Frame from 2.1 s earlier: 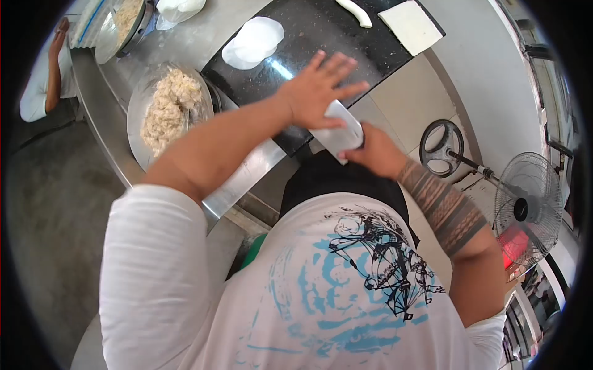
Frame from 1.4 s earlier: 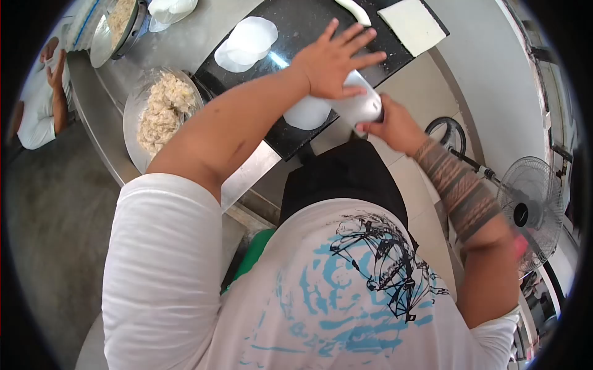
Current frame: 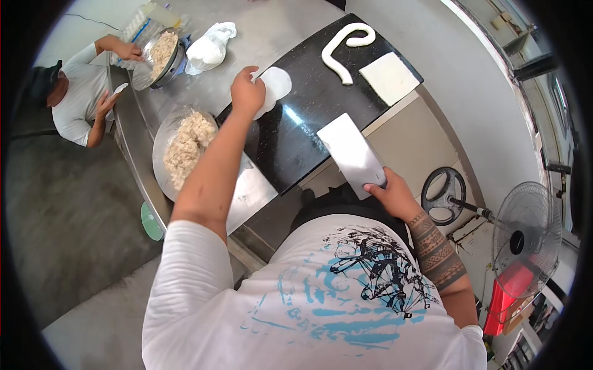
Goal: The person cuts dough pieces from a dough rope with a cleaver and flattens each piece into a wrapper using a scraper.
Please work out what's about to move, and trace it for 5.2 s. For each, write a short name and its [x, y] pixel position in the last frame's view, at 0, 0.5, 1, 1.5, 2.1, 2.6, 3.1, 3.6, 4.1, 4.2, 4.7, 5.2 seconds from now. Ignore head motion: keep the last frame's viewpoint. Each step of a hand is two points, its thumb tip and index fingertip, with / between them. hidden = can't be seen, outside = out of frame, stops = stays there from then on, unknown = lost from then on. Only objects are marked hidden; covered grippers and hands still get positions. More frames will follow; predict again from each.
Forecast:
steel cleaver: [352, 155] [360, 67] [343, 58] [381, 149] [399, 189] [316, 172] [327, 146] [333, 147] [345, 146] [342, 133] [341, 129] [357, 150]
white dough piece: hidden hidden [319, 80] [295, 162] hidden hidden [297, 153] stops
left hand: [259, 79]/[254, 69] [345, 85]/[334, 78] [322, 84]/[316, 78] [293, 166]/[294, 158] [345, 167]/[347, 127] [319, 164]/[330, 132] [327, 133]/[338, 102] [336, 138]/[348, 105] [352, 138]/[368, 107] [347, 126]/[360, 92] [345, 112]/[353, 88] [297, 136]/[299, 125]
right hand: [367, 185]/[376, 174] [394, 94]/[396, 86] [381, 78]/[379, 68] [379, 174]/[380, 178] [392, 215]/[395, 216] [328, 194]/[328, 177] [337, 165]/[347, 145] [340, 168]/[351, 149] [351, 170]/[360, 156] [349, 158]/[361, 142] [352, 150]/[361, 135] [367, 179]/[376, 168]

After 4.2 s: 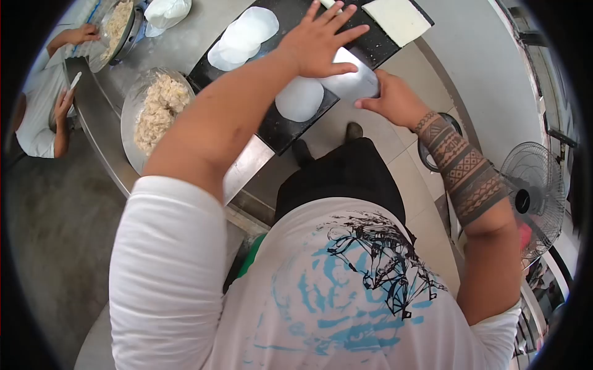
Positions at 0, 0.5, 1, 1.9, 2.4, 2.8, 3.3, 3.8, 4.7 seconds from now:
steel cleaver: [348, 75] [346, 71] [367, 95] [390, 77] [361, 12] outside [405, 68] [385, 137] [335, 138]
white dough rope: [328, 3] [328, 3] [328, 3] [328, 3] outside outside stops
white dough piece: [299, 98] [299, 98] [292, 99] [284, 8] [274, 13] stops
white dough piece: hidden hidden hidden hidden [335, 22] [314, 23] [295, 114] hidden hidden
left hand: [356, 67]/[372, 28] [350, 51]/[359, 23] [292, 82]/[292, 69] [287, 4]/outside [338, 33]/[324, 28] [319, 30]/[306, 23] [293, 117]/[294, 108] [339, 120]/[331, 75] [341, 128]/[351, 87]
right hand: [360, 104]/[370, 86] [360, 95]/[368, 78] [382, 130]/[390, 116] [408, 113]/[409, 104] [414, 41]/[413, 34] [414, 21]/[419, 20] [405, 102]/[404, 101] [378, 172]/[384, 172] [350, 161]/[357, 139]

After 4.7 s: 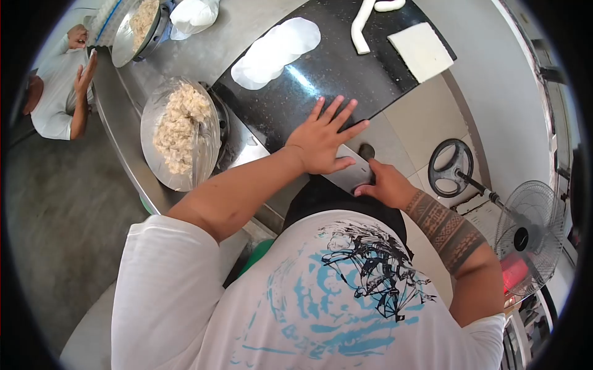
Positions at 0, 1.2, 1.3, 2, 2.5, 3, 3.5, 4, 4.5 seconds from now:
steel cleaver: [346, 167] [357, 136] [358, 113] [360, 109] [334, 118] [359, 139] [401, 43] [380, 47] [420, 106]
white dough rope: [364, 13] [364, 13] [364, 13] [364, 13] [364, 13] [364, 13] outside [359, 17] [359, 17]
white dough piece: hidden [312, 141] [312, 141] [312, 141] [302, 136] [323, 22] [309, 28] stops
white dough piece: hidden hidden hidden hidden hidden hidden hidden [357, 41] [317, 150]
left hand: [352, 159]/[366, 121] [362, 131]/[387, 98] [362, 106]/[385, 72] [348, 56]/[342, 39] [301, 117]/[303, 103] [299, 7]/outside [368, 49]/[351, 41] [347, 51]/[336, 43] [309, 143]/[310, 134]
right hand: [357, 191]/[366, 169] [357, 164]/[371, 147] [366, 142]/[380, 125] [373, 144]/[386, 131] [344, 157]/[363, 145] [376, 179]/[388, 168] [434, 85]/[440, 82] [426, 70]/[422, 62] [425, 135]/[419, 140]

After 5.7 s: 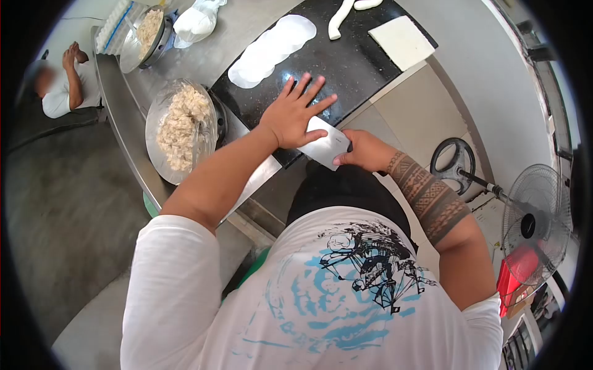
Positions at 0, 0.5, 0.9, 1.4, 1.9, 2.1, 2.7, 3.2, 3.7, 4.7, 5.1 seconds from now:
steel cleaver: [322, 142] [331, 118] [340, 133] [344, 129] [342, 134] [348, 94] [361, 102] [327, 129] [407, 72] [370, 22] [402, 100]
white dough rope: [345, 9] [345, 9] [345, 9] [345, 9] [345, 9] [345, 9] [345, 9] [345, 9] outside [352, 12] [352, 12]
white dough piece: hidden [292, 121] [292, 121] [292, 121] [292, 121] [292, 121] [283, 125] [311, 19] [301, 27] stops
white dough piece: hidden hidden hidden hidden hidden hidden hidden hidden hidden [300, 68] [293, 138]
left hand: [324, 134]/[335, 98] [332, 105]/[341, 69] [343, 125]/[360, 90] [350, 122]/[371, 87] unknown
right hand: [340, 162]/[341, 147] [347, 137]/[354, 119] [347, 159]/[357, 141] [350, 152]/[361, 133] [346, 159]/[358, 143] [358, 115]/[369, 100] [373, 139]/[385, 130] [350, 161]/[362, 151] [420, 111]/[420, 105] [414, 58]/[420, 56] [401, 130]/[398, 135]

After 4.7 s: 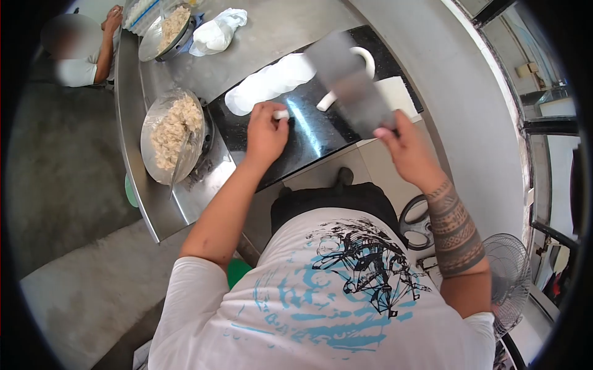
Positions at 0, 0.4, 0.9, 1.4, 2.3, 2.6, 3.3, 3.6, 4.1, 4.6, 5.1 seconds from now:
steel cleaver: [350, 86] [371, 157] [349, 216] [307, 178] [294, 153] [302, 173] [314, 155] [288, 185] [316, 166] [288, 164] [314, 177]
white dough piece: [281, 115] [261, 172] [259, 171] [257, 169] [257, 169] [257, 169] [257, 169] [257, 169] [257, 169] [259, 162] [306, 58]
left hand: [285, 118]/[282, 109] [263, 173]/[265, 167] [302, 187]/[309, 149] [278, 126]/[262, 90] [300, 143]/[315, 113] [305, 165]/[326, 135] [320, 147]/[341, 119] [295, 178]/[321, 152] [306, 115]/[303, 113] [268, 146]/[273, 134] [290, 43]/[294, 31]
right hand: [380, 127]/[388, 125] [362, 184]/[360, 187] [333, 243]/[337, 244] [315, 214]/[325, 205] [302, 180]/[315, 165] [306, 195]/[318, 180] [320, 179]/[331, 165] [291, 206]/[303, 193] [320, 199]/[331, 192] [287, 193]/[301, 193] [321, 210]/[329, 204]

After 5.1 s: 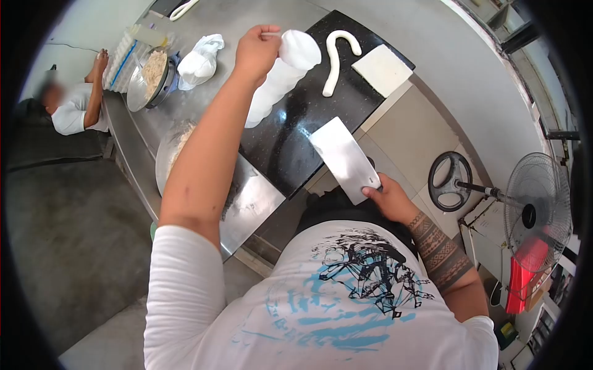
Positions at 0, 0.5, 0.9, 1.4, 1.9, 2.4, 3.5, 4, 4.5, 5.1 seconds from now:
steel cleaver: [345, 160] [367, 89] [341, 78] [390, 106] [383, 187] [352, 154] [326, 176] [325, 128] [297, 189] [371, 152]
white dough piece: hidden hidden [326, 88] [293, 160] hidden hidden hidden [300, 161] hidden hidden
left hand: [279, 40]/[278, 30] [336, 95]/[323, 88] [330, 93]/[322, 87] [297, 163]/[295, 156] [330, 163]/[322, 133] [318, 135]/[289, 99] [332, 162]/[342, 129] [293, 151]/[277, 131] [257, 141]/[257, 135] [313, 158]/[296, 131]
right hand: [364, 189]/[368, 182] [399, 119]/[399, 105] [389, 97]/[385, 91] [398, 127]/[395, 135] [384, 216]/[385, 220] [369, 187]/[375, 179] [336, 196]/[342, 181] [345, 157]/[351, 147] [324, 214]/[328, 201] [400, 202]/[395, 184]

